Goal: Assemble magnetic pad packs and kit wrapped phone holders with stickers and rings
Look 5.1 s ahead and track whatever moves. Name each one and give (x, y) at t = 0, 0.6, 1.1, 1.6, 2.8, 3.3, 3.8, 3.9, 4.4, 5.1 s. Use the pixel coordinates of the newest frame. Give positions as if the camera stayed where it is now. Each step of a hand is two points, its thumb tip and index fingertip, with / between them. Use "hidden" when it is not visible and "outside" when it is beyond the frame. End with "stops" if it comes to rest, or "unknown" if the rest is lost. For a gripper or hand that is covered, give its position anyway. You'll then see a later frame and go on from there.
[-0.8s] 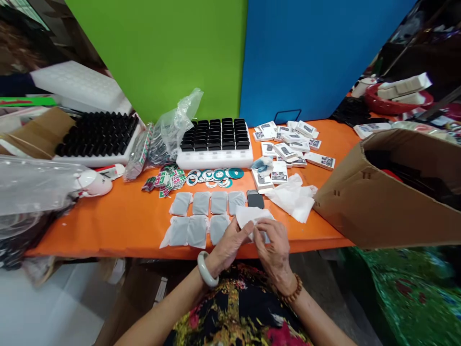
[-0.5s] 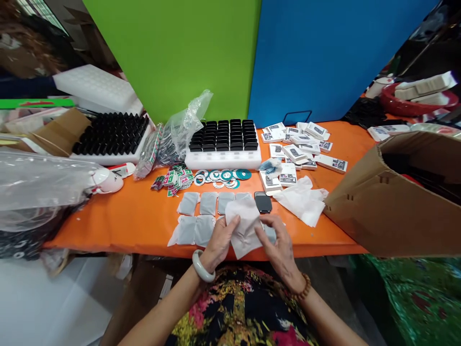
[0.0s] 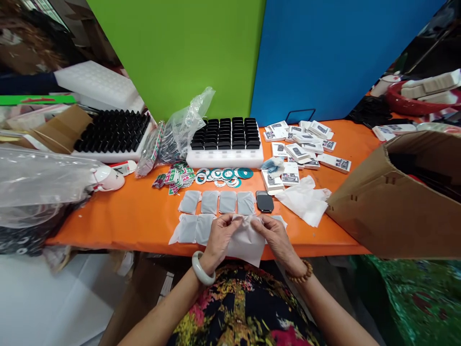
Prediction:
white fabric sleeve: (246, 242) (246, 242) (248, 232) (242, 235) (251, 221) (250, 227) (260, 257) (262, 260) (268, 201) (267, 200)
black phone holder: (264, 202) (264, 202) (264, 202) (265, 204) (254, 221) (251, 240) (266, 261) (268, 262) (270, 202) (267, 200)
phone holder in white sleeve: (278, 224) (278, 224) (278, 224) (278, 224) (278, 224) (278, 224) (278, 224) (278, 224) (278, 224) (288, 254)
left hand: (246, 219)/(244, 221) (250, 229)/(243, 233) (244, 230)/(247, 235) (242, 225)/(245, 230) (253, 219)/(254, 219) (251, 237)/(245, 225) (274, 265)/(262, 251) (276, 265)/(259, 247) (241, 256)/(230, 244) (195, 241)/(185, 226)
right hand: (253, 220)/(253, 227) (257, 210)/(254, 218) (276, 179)/(270, 183) (263, 203)/(261, 194) (254, 224)/(252, 207) (263, 214)/(259, 218) (266, 266)/(262, 244) (270, 265)/(268, 241) (276, 201)/(275, 191) (269, 250)/(265, 230)

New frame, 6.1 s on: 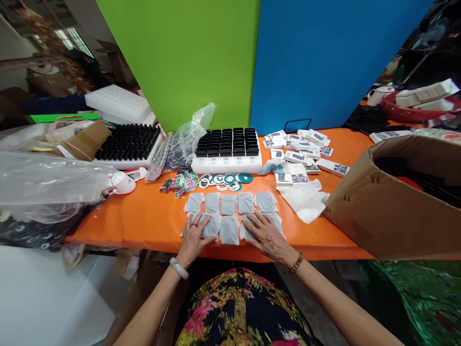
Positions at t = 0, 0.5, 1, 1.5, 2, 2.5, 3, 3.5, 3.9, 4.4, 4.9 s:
phone holder in white sleeve: (192, 227) (191, 229) (192, 227) (194, 228) (201, 227) stops
left hand: (212, 236)/(209, 218) (209, 231)/(204, 213) (198, 212)/(194, 199) (207, 213)/(204, 197) (218, 215)/(217, 200) (220, 214)/(219, 199) (219, 214)/(219, 199) (219, 213)/(218, 198) (219, 213)/(218, 197) (191, 205)/(192, 200) (170, 199)/(168, 198)
right hand: (246, 240)/(241, 222) (241, 242)/(238, 221) (234, 239)/(225, 228) (225, 232)/(223, 209) (227, 227)/(225, 206) (234, 215)/(234, 197) (251, 209)/(256, 194) (272, 202)/(275, 189) (281, 221)/(280, 211) (278, 215)/(276, 208) (240, 200)/(237, 196)

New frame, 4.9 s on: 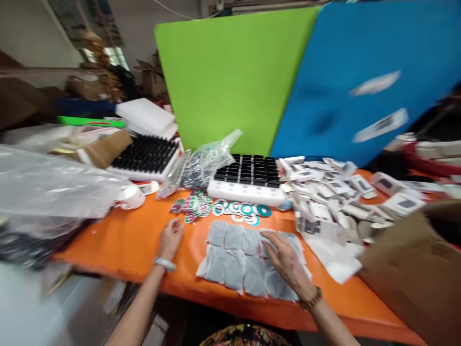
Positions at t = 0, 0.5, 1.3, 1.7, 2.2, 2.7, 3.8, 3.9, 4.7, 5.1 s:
stack of green and pink packets: (178, 206) (178, 206) (184, 207) (169, 202) (229, 249) (243, 276) (272, 269) (271, 269) (264, 266) (262, 262)
green and pink packet: hidden hidden hidden hidden hidden hidden (284, 272) (283, 272) (295, 247) (293, 247)
left hand: (185, 224)/(182, 222) (177, 221)/(175, 219) (179, 213)/(184, 202) (172, 210)/(172, 197) (221, 266)/(231, 249) (236, 255)/(234, 251) (283, 266)/(281, 259) (283, 265)/(280, 257) (279, 262)/(271, 256) (280, 262)/(272, 255)
right hand: (269, 244)/(264, 237) (288, 232)/(285, 225) (294, 230)/(288, 224) (277, 237)/(274, 229) (230, 251)/(229, 244) (250, 271)/(241, 261) (283, 273)/(278, 256) (283, 271)/(281, 253) (298, 248)/(297, 236) (284, 250)/(285, 247)

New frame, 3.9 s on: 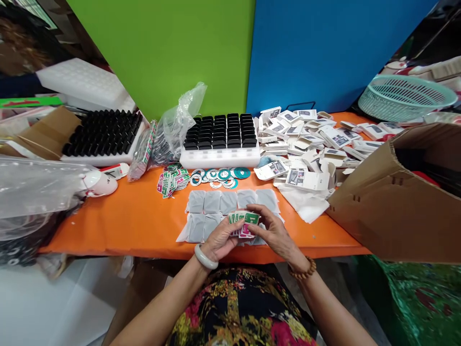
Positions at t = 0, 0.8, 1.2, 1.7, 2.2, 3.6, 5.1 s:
stack of green and pink packets: (241, 224) (234, 223) (231, 220) (221, 220) (216, 219) (188, 224) (167, 236)
green and pink packet: (249, 225) (267, 201) stops
green and pink packet: hidden hidden (242, 220) (249, 204) hidden (248, 205) (248, 205)
green and pink packet: hidden hidden hidden hidden (229, 218) hidden (228, 204)
left hand: (247, 219)/(247, 213) (243, 218)/(240, 213) (244, 217)/(240, 213) (232, 214)/(229, 214) (228, 214)/(225, 210) (200, 222)/(200, 214) (182, 225)/(184, 221)
right hand: (248, 224)/(248, 209) (269, 201)/(269, 191) (251, 206)/(254, 203) (249, 198)/(253, 199) (233, 205)/(237, 207) (207, 208)/(216, 208) (188, 214)/(192, 214)

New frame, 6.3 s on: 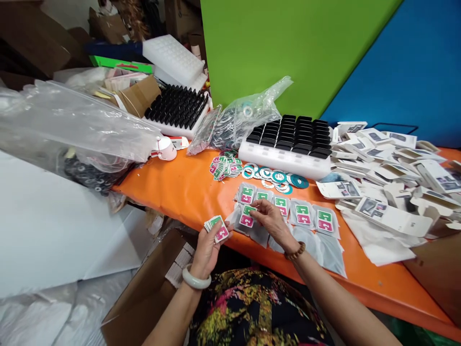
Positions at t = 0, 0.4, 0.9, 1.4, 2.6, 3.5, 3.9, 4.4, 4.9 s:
stack of green and pink packets: (217, 229) (220, 233) (242, 238) (257, 238) (277, 240) (264, 234) (274, 238) (295, 243) (316, 246)
green and pink packet: hidden (225, 231) (258, 234) (261, 225) stops
green and pink packet: hidden hidden hidden (251, 237) (286, 241) (282, 235) stops
green and pink packet: hidden hidden hidden hidden hidden (265, 235) (275, 241) (306, 241) (303, 238)
green and pink packet: hidden hidden hidden hidden hidden hidden hidden (272, 242) (295, 250)
left hand: (224, 221)/(224, 221) (229, 226)/(228, 222) (251, 234)/(247, 228) (257, 233)/(254, 224) (281, 239)/(270, 234) (270, 237)/(257, 226) (280, 242)/(267, 232) (287, 237)/(281, 239) (315, 248)/(302, 235)
right hand: (249, 210)/(251, 207) (247, 212)/(245, 209) (261, 225)/(264, 225) (270, 220)/(270, 219) (294, 231)/(294, 235) (290, 226)/(291, 231) (297, 231)/(295, 229) (311, 233)/(309, 230) (313, 241)/(309, 239)

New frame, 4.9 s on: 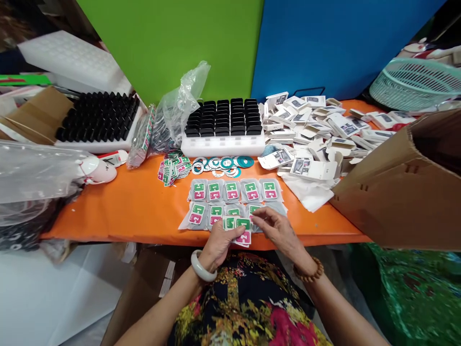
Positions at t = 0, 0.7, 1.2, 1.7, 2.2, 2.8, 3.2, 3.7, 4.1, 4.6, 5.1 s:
stack of green and pink packets: (234, 228) (250, 231) (247, 224) (165, 206) (144, 181) (155, 163) (157, 171) stops
green and pink packet: (243, 231) (262, 226) (276, 216) stops
teal ring pad: (245, 161) (245, 161) (245, 161) (245, 161) (245, 161) (245, 161) (245, 161) (245, 161) (245, 161) (237, 163) (235, 162)
left hand: (249, 225)/(244, 216) (254, 220)/(254, 222) (252, 225)/(247, 222) (188, 202)/(185, 202) (158, 180)/(149, 174) (174, 173)/(163, 162) (178, 177)/(158, 161) (175, 190)/(155, 176) (199, 176)/(197, 168) (215, 179)/(214, 173) (223, 158)/(229, 168)
right hand: (252, 217)/(253, 216) (269, 215)/(269, 218) (281, 206)/(277, 204) unknown

